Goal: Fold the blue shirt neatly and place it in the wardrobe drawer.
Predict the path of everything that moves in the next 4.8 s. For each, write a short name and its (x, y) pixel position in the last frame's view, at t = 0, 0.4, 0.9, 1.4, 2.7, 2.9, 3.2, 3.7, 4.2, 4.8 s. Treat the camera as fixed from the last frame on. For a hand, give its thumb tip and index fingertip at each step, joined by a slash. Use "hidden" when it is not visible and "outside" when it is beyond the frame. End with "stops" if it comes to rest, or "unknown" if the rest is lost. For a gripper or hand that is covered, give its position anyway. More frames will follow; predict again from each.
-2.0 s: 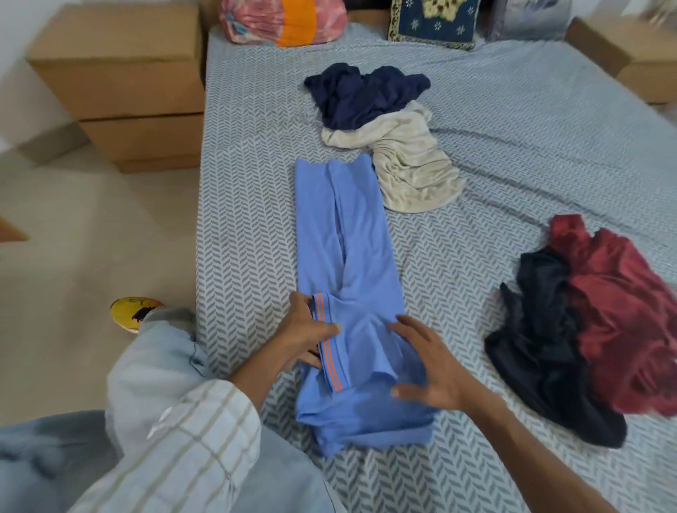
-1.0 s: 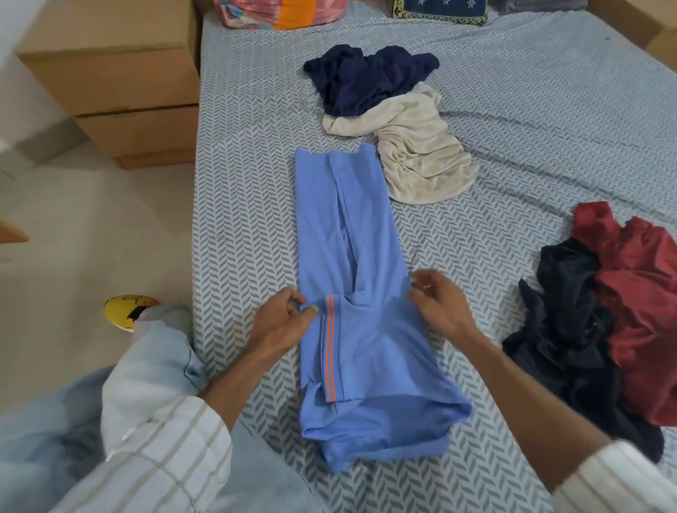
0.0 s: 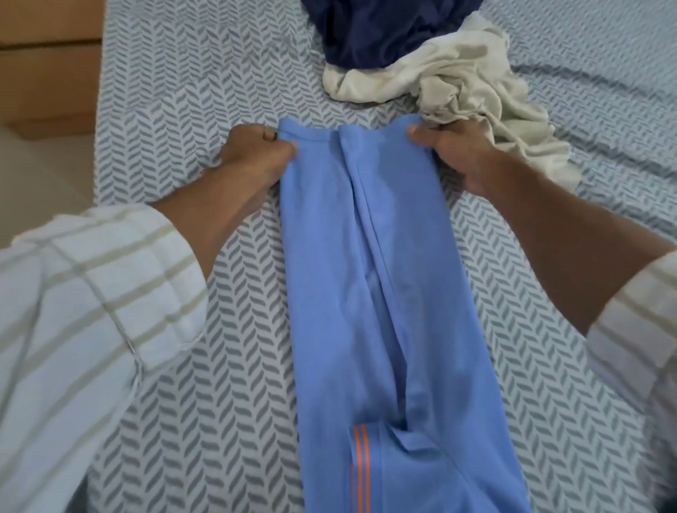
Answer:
blue polo shirt: (386, 349) (389, 350) (409, 440) (404, 423) outside outside outside outside outside outside
left hand: (298, 143)/(286, 153) (299, 157)/(292, 147) (285, 348)/(318, 325) (301, 239)/(275, 268) outside outside outside outside/(411, 478) outside/(328, 500) outside/(291, 470)
right hand: (404, 131)/(410, 132) (426, 138)/(425, 132) (478, 314)/(478, 301) (442, 232)/(451, 232) outside outside outside outside/(446, 463) outside/(518, 493) outside/(528, 409)

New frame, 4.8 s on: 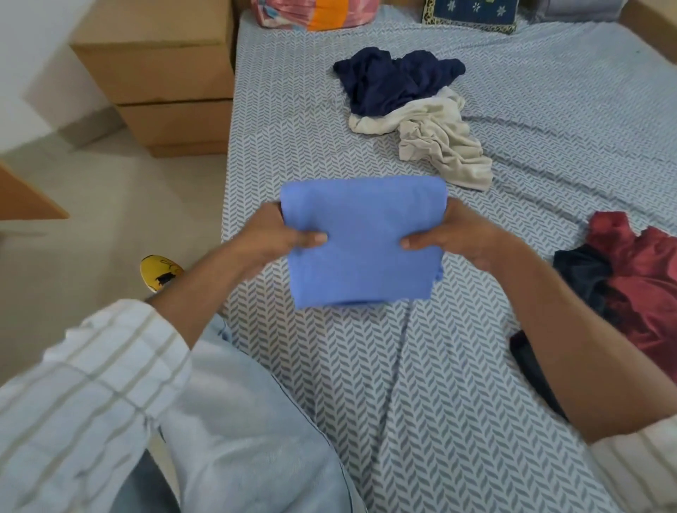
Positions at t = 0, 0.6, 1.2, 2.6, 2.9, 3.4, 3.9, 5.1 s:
blue polo shirt: (364, 241) (348, 296) (347, 311) (341, 320) (345, 313) stops
left hand: (324, 244)/(319, 218) (300, 335)/(308, 318) (301, 350)/(306, 351) (312, 259)/(315, 257) (308, 252)/(310, 256) (320, 265)/(328, 252) (364, 281)/(348, 293) (316, 279)/(302, 288)
right hand: (401, 252)/(398, 215) (395, 333)/(383, 317) (371, 347)/(367, 341) (334, 291)/(336, 290) (325, 260)/(339, 277) (333, 293)/(340, 289) (378, 264)/(366, 269) (383, 293)/(400, 299)

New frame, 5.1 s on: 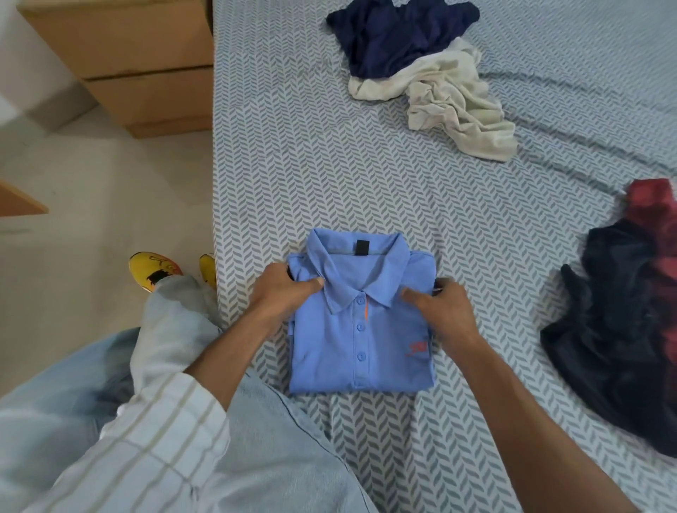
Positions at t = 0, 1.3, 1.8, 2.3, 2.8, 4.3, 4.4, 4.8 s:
blue polo shirt: (362, 315) (128, 280) (48, 203) outside hidden outside outside hidden
left hand: (324, 278)/(308, 288) (62, 256)/(70, 224) (5, 208)/(14, 183) outside unknown
right hand: (400, 290)/(418, 294) (202, 220)/(194, 193) (107, 179)/(112, 170) outside unknown

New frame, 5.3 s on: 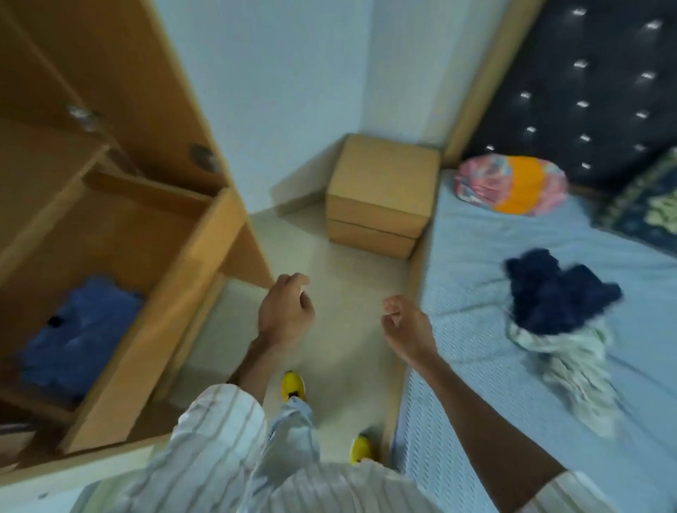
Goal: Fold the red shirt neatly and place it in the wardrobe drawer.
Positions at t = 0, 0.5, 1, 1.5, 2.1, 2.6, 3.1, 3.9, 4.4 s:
red polo shirt: hidden outside outside outside outside outside outside (596, 501) (571, 507)
left hand: (301, 296)/(308, 283) (453, 466)/(454, 456) outside/(458, 512) outside outside outside outside (631, 505)/(661, 495) outside
right hand: (389, 320)/(382, 310) outside outside outside outside outside outside outside outside

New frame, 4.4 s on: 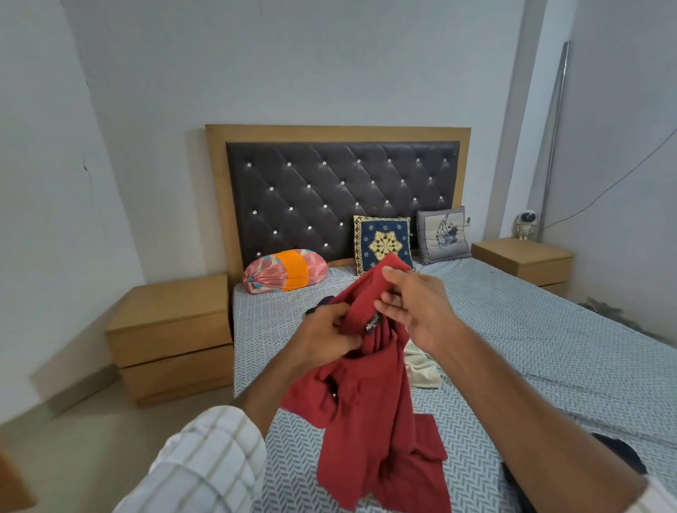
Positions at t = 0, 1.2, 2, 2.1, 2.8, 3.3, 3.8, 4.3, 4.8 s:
red polo shirt: (372, 391) (371, 380) (369, 335) (368, 338) (383, 321) (390, 438) (381, 271) (393, 333) (400, 499)
left hand: (357, 339)/(362, 326) (353, 338)/(352, 318) (313, 267)/(308, 261) (299, 268)/(300, 260) (291, 258)/(298, 247) (311, 375)/(319, 375) (304, 197)/(313, 185) (284, 331)/(301, 337) outside
right hand: (380, 272)/(380, 277) (381, 257)/(378, 264) (454, 246)/(461, 246) (458, 247)/(459, 239) (528, 216)/(513, 208) (491, 370)/(477, 374) (479, 201)/(462, 185) (519, 326)/(493, 318) outside

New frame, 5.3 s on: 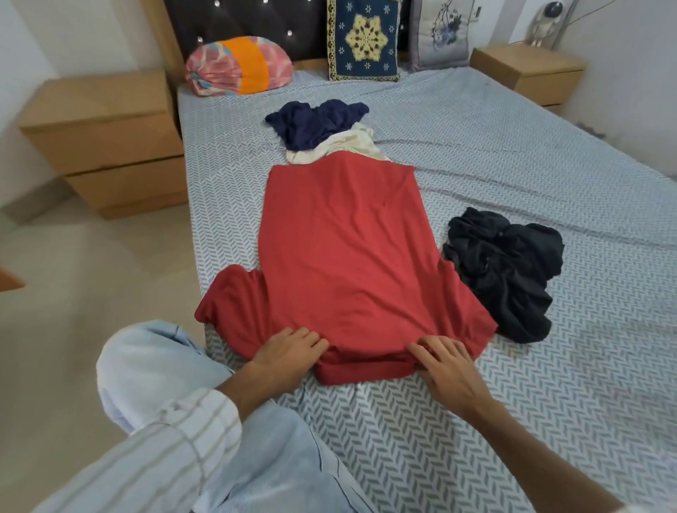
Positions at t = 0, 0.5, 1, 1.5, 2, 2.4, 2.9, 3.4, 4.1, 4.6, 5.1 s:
red polo shirt: (347, 270) (347, 275) (349, 280) (347, 270) (345, 268) (348, 263) (347, 268) (356, 261) (410, 221) (396, 233) (359, 270)
black garment: (505, 270) (505, 270) (505, 270) (505, 270) (522, 259) (558, 283) stops
left hand: (290, 379)/(312, 358) (309, 384)/(319, 367) (310, 404)/(310, 403) (424, 388)/(415, 361) (420, 387)/(412, 359) (437, 384)/(416, 357) (422, 386)/(411, 372) (433, 382)/(411, 368) (505, 292)/(501, 291) (498, 287)/(507, 275) (388, 291)/(391, 266)
right hand: (420, 369)/(411, 348) (419, 392)/(404, 366) (419, 407)/(400, 395) (498, 278)/(508, 306) (543, 284)/(555, 277) (513, 312)/(534, 300) (496, 310)/(499, 304) (528, 306)/(535, 321) (519, 329)/(542, 326) (531, 323)/(551, 319) (522, 322)/(527, 319)

